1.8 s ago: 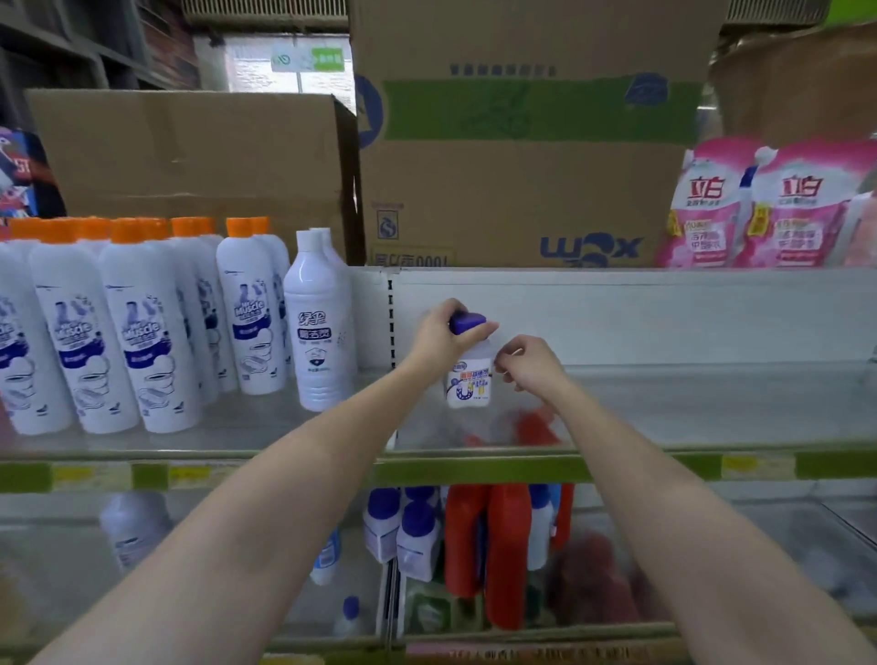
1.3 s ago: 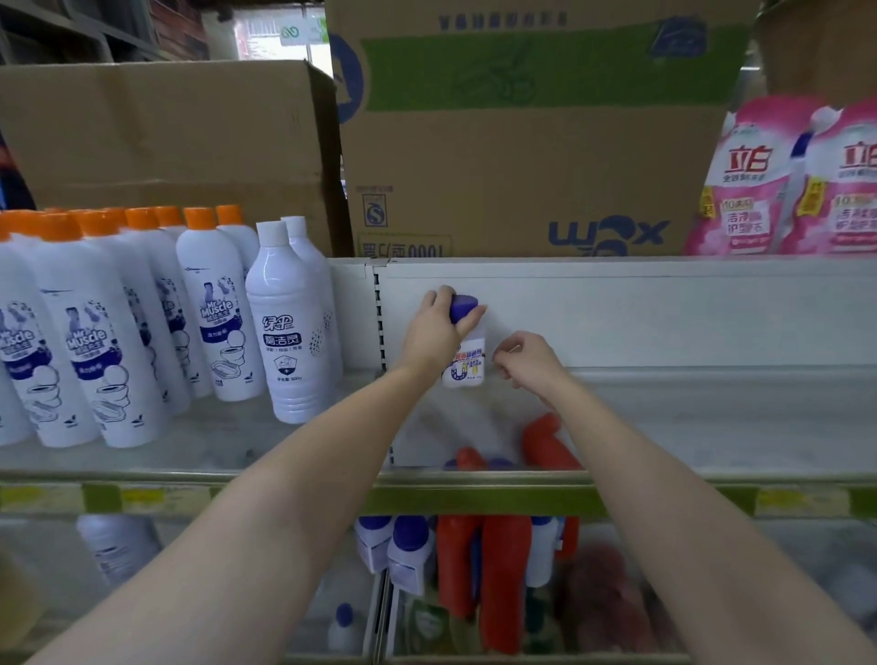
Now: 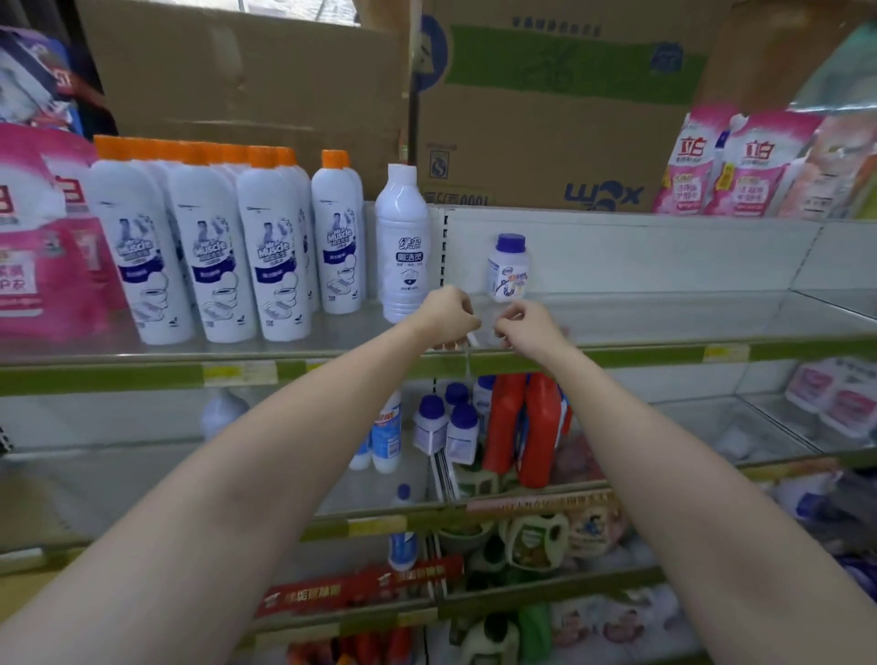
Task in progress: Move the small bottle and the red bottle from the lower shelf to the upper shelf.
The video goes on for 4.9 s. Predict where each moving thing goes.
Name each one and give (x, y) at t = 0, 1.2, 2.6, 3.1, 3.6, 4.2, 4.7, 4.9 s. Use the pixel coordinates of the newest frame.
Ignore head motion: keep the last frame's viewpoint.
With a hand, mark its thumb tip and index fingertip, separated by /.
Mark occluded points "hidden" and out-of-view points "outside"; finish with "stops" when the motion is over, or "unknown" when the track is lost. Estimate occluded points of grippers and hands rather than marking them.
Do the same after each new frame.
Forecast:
tall white bottle with white cap: (222, 414) (222, 414) (241, 448) (228, 452) (225, 452) (212, 461) (172, 566) (168, 622)
left hand: (472, 321)/(467, 327) (185, 478)/(179, 478) unknown
right hand: (500, 328)/(501, 325) (259, 464)/(259, 457) (221, 473)/(253, 435) (194, 479)/(247, 450) (220, 495)/(245, 460) (203, 499)/(226, 463) (165, 601)/(158, 597) outside/(155, 662)

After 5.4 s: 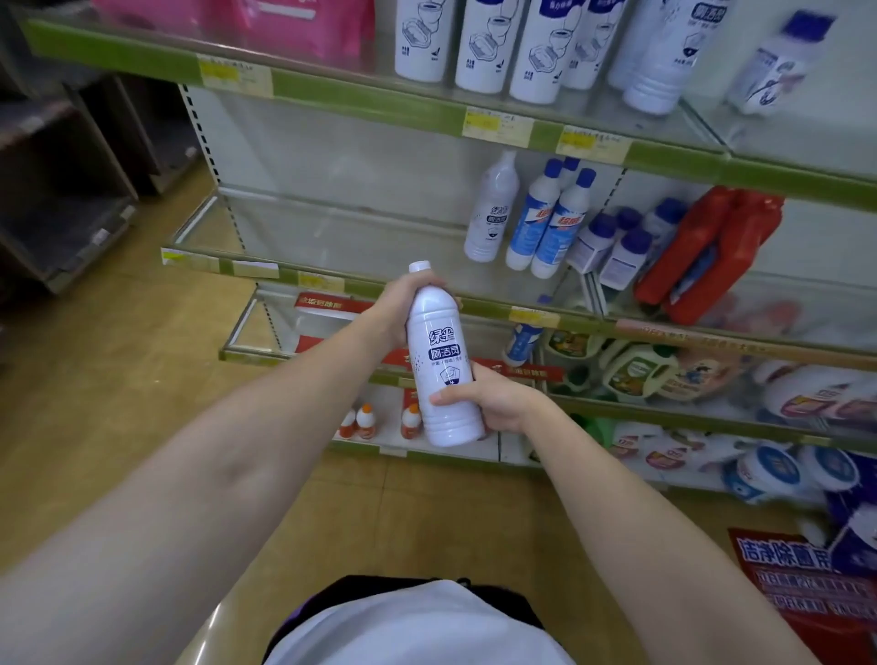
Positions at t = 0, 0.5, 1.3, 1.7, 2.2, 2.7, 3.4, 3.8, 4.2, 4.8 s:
tall white bottle with white cap: (443, 358) (508, 382) (653, 220) (734, 54) outside (777, 26) (732, 10) (730, 9) (729, 27) (729, 27)
left hand: (451, 289)/(449, 300) (524, 310)/(505, 315) (743, 90)/(706, 124) outside outside outside outside outside outside (675, 104)/(665, 111)
right hand: (424, 405)/(426, 380) (503, 430)/(489, 404) (627, 294)/(623, 245) (671, 145)/(695, 87) (687, 65)/(733, 8) (729, 83)/(762, 46) (692, 63)/(713, 54) (693, 60)/(713, 58) (719, 90)/(729, 80) (667, 167)/(665, 168)

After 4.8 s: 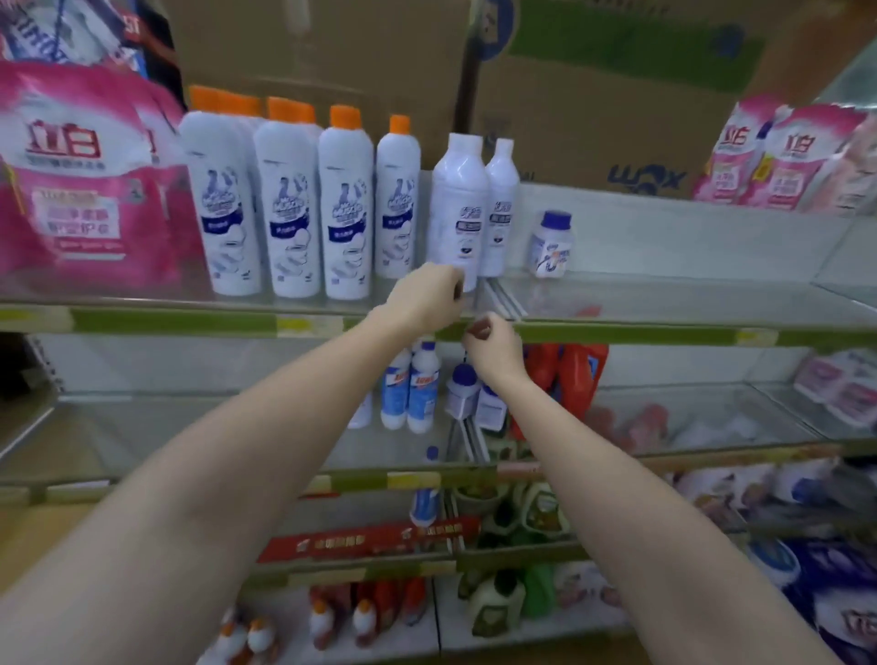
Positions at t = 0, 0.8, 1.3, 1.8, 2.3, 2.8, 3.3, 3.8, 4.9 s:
tall white bottle with white cap: (360, 409) (360, 409) (360, 409) (361, 392) (335, 390) (284, 422) (298, 519) (345, 600) outside
left hand: (454, 294)/(449, 299) (328, 420)/(326, 416) (344, 389)/(339, 383) (372, 364)/(364, 360) (344, 374)/(318, 371) (276, 392)/(254, 400) (288, 464)/(275, 481) (340, 530)/(334, 546) (475, 606)/(431, 630)
right hand: (471, 337)/(472, 338) (381, 429)/(382, 424) (366, 421)/(371, 410) (363, 417)/(368, 412) (343, 425)/(360, 410) (303, 460)/(329, 432) (277, 587)/(308, 543) outside/(346, 626) outside

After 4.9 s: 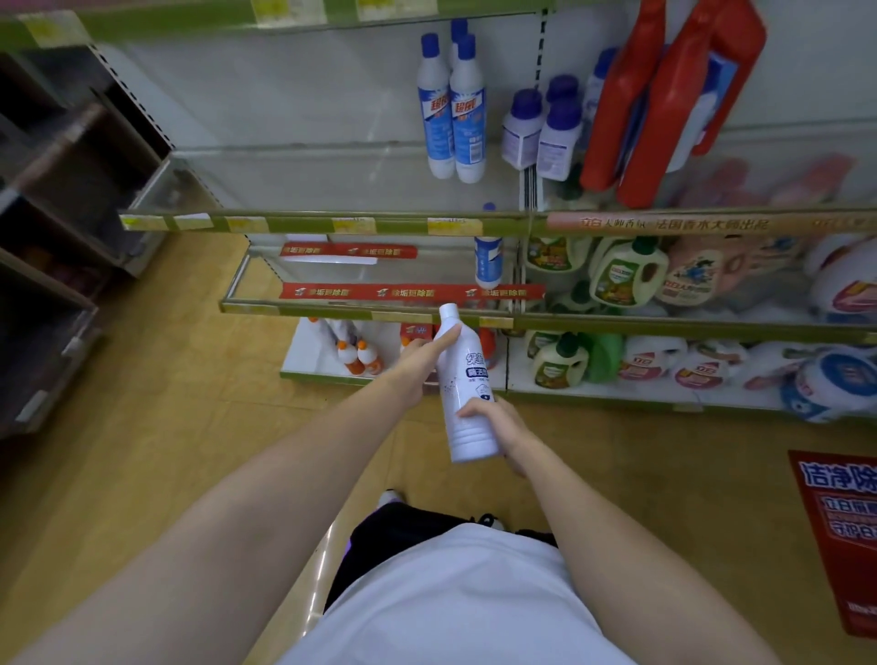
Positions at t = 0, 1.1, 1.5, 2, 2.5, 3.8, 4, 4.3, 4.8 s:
tall white bottle with white cap: (466, 385) (457, 349) (455, 244) outside outside outside outside outside outside
left hand: (466, 322)/(442, 344) (476, 303)/(442, 314) (497, 191)/(438, 188) outside outside outside outside outside outside
right hand: (456, 412)/(459, 405) (437, 392)/(482, 366) (424, 290)/(469, 263) (449, 73)/(500, 20) outside outside outside outside outside

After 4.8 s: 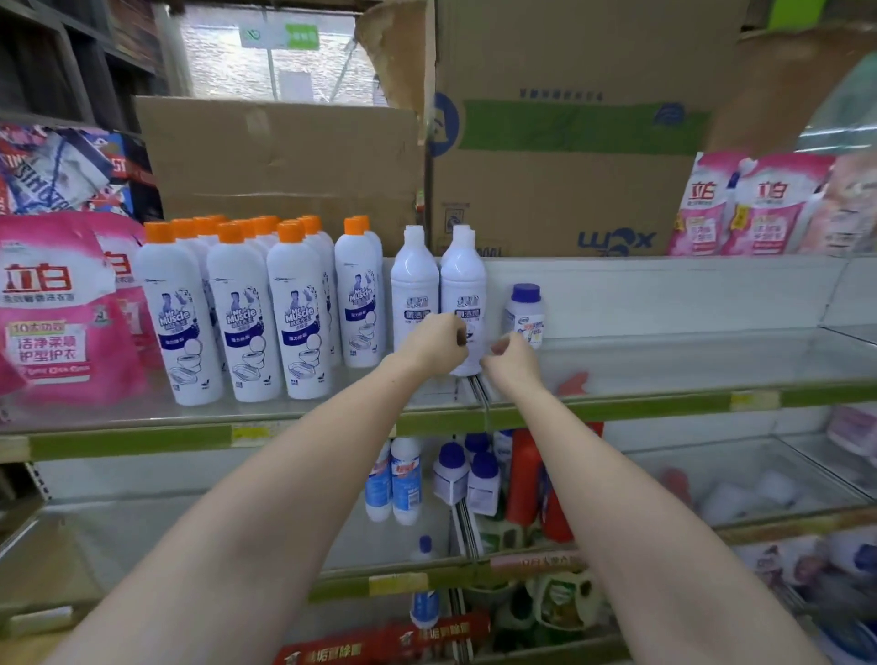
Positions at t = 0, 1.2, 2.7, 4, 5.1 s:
small white bottle with purple cap: (482, 484) (482, 484) (485, 479) (545, 589) (565, 603)
left hand: (453, 345)/(453, 350) (506, 516)/(505, 523) (499, 479)/(471, 459) (513, 537)/(539, 565) (572, 575)/(550, 590)
right hand: (487, 361)/(494, 351) (542, 516)/(536, 515) (510, 520)/(509, 516) (568, 577)/(562, 576) (578, 582)/(578, 584)

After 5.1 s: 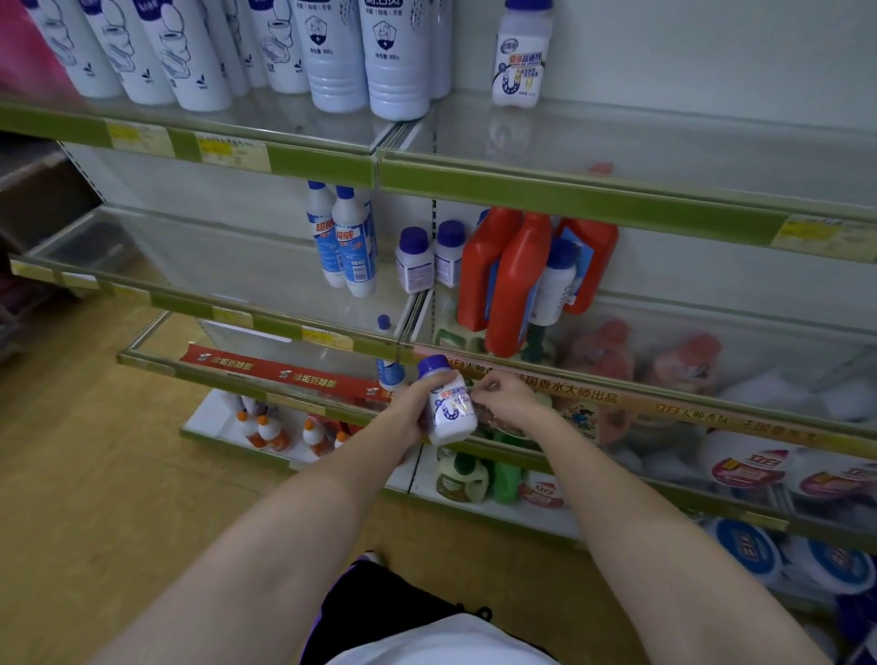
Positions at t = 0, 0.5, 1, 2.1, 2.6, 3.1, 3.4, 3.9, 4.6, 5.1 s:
small white bottle with purple cap: (447, 402) (439, 400) (440, 393) (463, 81) (511, 74) (521, 62) stops
left hand: (462, 382)/(451, 390) (452, 369)/(453, 387) (456, 365)/(457, 381) (492, 28)/(484, 38) (538, 40)/(526, 19) (551, 14)/outside (550, 8)/(515, 3) (469, 93)/(473, 100) (382, 277)/(385, 283) (366, 294)/(367, 298)
right hand: (475, 392)/(475, 394) (476, 390)/(475, 389) (477, 384)/(474, 382) (513, 121)/(514, 115) (551, 93)/(545, 91) (551, 89)/(553, 87) (551, 89)/(551, 89) (519, 110)/(519, 107) (449, 276)/(442, 274) (417, 301)/(411, 299)

